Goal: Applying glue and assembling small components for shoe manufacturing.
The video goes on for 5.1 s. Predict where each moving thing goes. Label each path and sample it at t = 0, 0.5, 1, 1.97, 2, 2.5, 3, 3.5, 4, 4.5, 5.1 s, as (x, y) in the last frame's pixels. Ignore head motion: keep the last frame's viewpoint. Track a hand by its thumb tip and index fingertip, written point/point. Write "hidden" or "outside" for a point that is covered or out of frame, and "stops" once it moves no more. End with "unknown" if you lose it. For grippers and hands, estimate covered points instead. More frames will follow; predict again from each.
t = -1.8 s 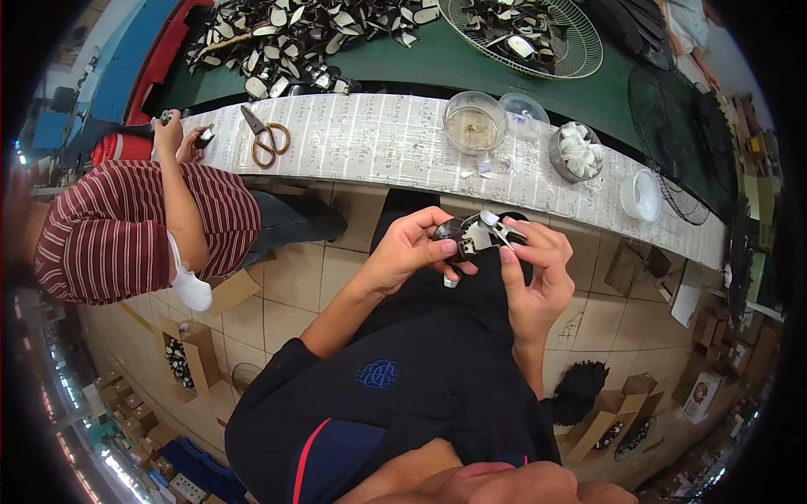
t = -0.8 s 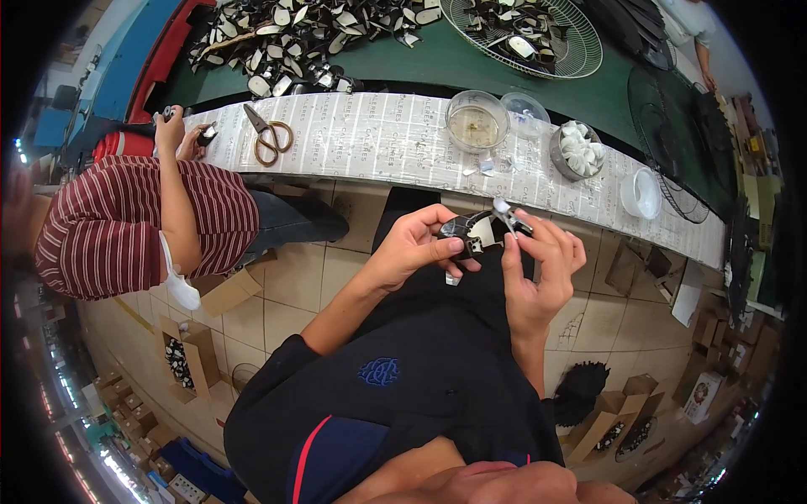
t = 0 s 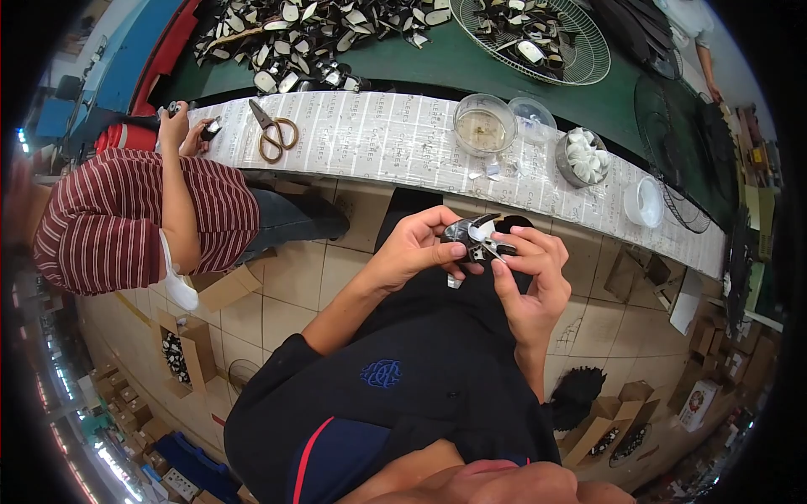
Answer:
black and white shoe ornament: (469, 238) (472, 224) (470, 224) (474, 224) (475, 224) (480, 226) (496, 222) (490, 226) (485, 227) stops
metal clip with cotton pad: (493, 243) (511, 246) (506, 239) (517, 236) (520, 235) (518, 239) (558, 247) (533, 244) (521, 243) (508, 241) (525, 238)
left hand: (462, 247)/(467, 233) (461, 237)/(470, 217) (463, 238)/(467, 219) (461, 233)/(467, 220) (461, 233)/(466, 221) (465, 231)/(473, 216) (480, 231)/(487, 213) (475, 233)/(479, 223) (472, 229)/(478, 226) stops
right hand: (498, 260)/(510, 260) (512, 266)/(527, 262) (503, 259)/(519, 257) (513, 254)/(528, 254) (517, 253)/(531, 252) (515, 254)/(528, 254) (559, 264)/(571, 266) (536, 262)/(548, 261) (523, 260)/(536, 258) (506, 259)/(519, 256) (523, 256)/(537, 256)

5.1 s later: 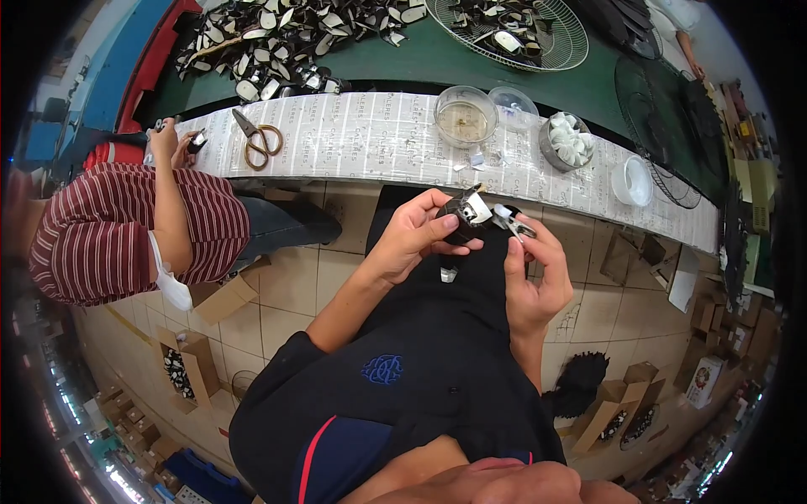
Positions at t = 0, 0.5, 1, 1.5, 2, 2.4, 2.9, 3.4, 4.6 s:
black and white shoe ornament: (468, 212) (468, 215) (473, 219) (478, 223) (466, 222) (472, 219) (470, 224) (477, 219) (450, 251)
metal clip with cotton pad: (512, 222) (537, 216) (494, 220) (507, 211) (497, 211) (541, 204) (496, 211) (529, 205) (452, 278)
right hand: (511, 240)/(526, 239) (540, 233)/(550, 233) (499, 239)/(509, 233) (506, 232)/(516, 227) (497, 232)/(508, 224) (540, 223)/(549, 222) (496, 233)/(506, 226) (529, 223)/(540, 219) (456, 297)/(467, 292)

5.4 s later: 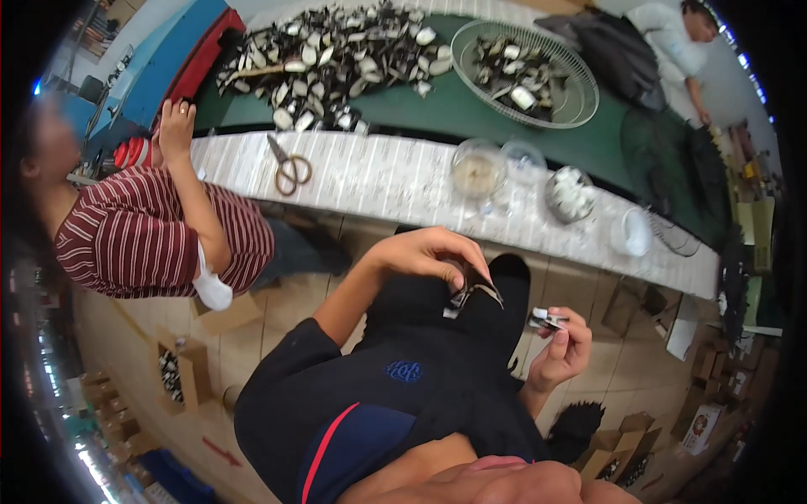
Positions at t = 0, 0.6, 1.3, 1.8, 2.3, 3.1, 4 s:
metal clip with cotton pad: (546, 321) (572, 305) (518, 276) (514, 303) (476, 294) (498, 288) (526, 278)
black and white shoe ornament: hidden hidden (381, 166) (385, 176) (421, 232) (480, 273) (487, 266)
left hand: (463, 289)/(482, 281) (369, 109)/(363, 104) (385, 154)/(366, 155) (381, 184)/(380, 174) (406, 251)/(423, 225) (468, 291)/(482, 267) (470, 278)/(476, 262)
right hand: (563, 332)/(561, 323) (586, 318)/(582, 313) (531, 287)/(524, 284) (522, 318)/(516, 310) (492, 307)/(496, 301) (497, 300)/(510, 294) (522, 299)/(541, 299)

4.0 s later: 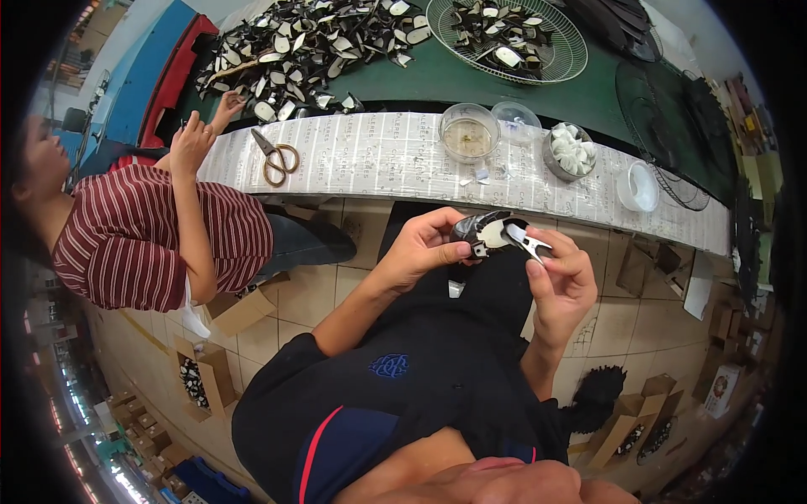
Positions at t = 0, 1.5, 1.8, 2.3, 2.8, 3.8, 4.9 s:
metal clip with cotton pad: (528, 242) (520, 216) (549, 219) (517, 229) (509, 234) (550, 245) (548, 243)
black and white shoe ornament: (485, 233) (482, 224) (476, 220) (482, 225) (492, 225) (511, 227) (510, 225)
left hand: (469, 248)/(474, 230) (466, 241)/(466, 227) (457, 236)/(464, 222) (465, 242)/(471, 224) unknown
right hand: (527, 266)/(547, 264) (515, 235)/(531, 237) (541, 237)/(557, 238) (514, 249)/(531, 248) (508, 255)/(524, 252) (558, 261)/(567, 260) (547, 259)/(558, 258)

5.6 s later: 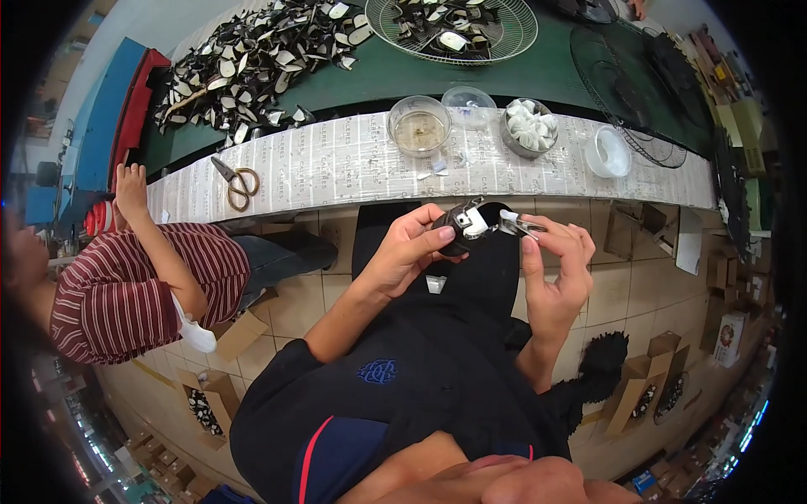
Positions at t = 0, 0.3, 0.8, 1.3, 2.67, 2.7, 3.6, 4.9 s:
metal clip with cotton pad: (518, 224) (500, 233) (516, 226) (515, 224) (490, 227) (490, 228) (528, 212) (427, 127)
left hand: (448, 230)/(450, 230) (454, 229)/(451, 231) (452, 231)/(451, 231) (453, 232)/(451, 232) (455, 230)/(455, 227) (455, 229)/(456, 227) (455, 219)/(452, 219) (332, 139)/(338, 148)
right hand: (530, 238)/(540, 236) (509, 246)/(520, 241) (525, 240)/(535, 236) (524, 238)/(535, 235) (501, 241)/(509, 238) (500, 241)/(508, 237) (537, 224)/(545, 223) (433, 125)/(436, 122)

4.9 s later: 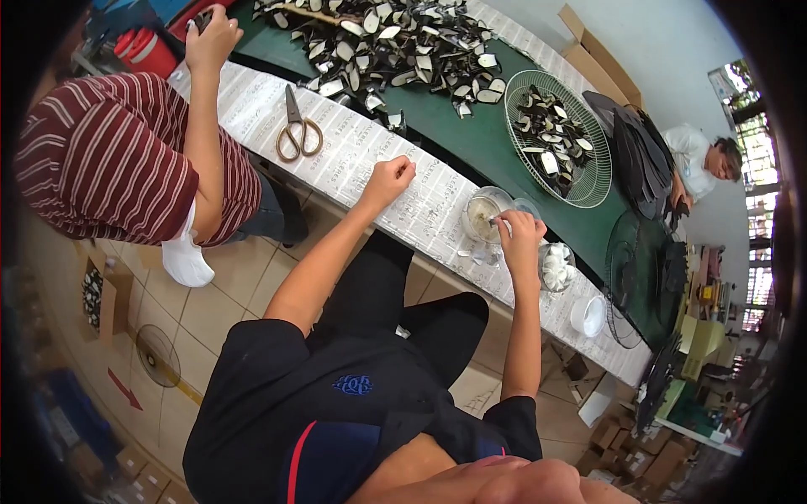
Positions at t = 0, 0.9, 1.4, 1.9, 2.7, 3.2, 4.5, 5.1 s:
metal clip with cotton pad: (494, 219) (529, 216) (532, 228) (528, 233) (526, 328) (511, 326) (514, 242) (520, 269)
black and white shoe ornament: (396, 121) (396, 121) (396, 121) (396, 121) (396, 115) (408, 181) (388, 264) (412, 260)
left hand: (412, 166)/(409, 175) (415, 169)/(409, 175) (414, 167)/(409, 174) (413, 168)/(407, 175) (397, 120)/(385, 109) (402, 182)/(400, 168) (369, 266)/(381, 256) (396, 265)/(407, 246)
right hand: (499, 222)/(503, 220) (535, 221)/(538, 219) (536, 230)/(540, 229) (531, 239)/(535, 237) (533, 335)/(529, 330) (518, 335)/(513, 329) (520, 248)/(522, 248) (526, 281)/(529, 277)

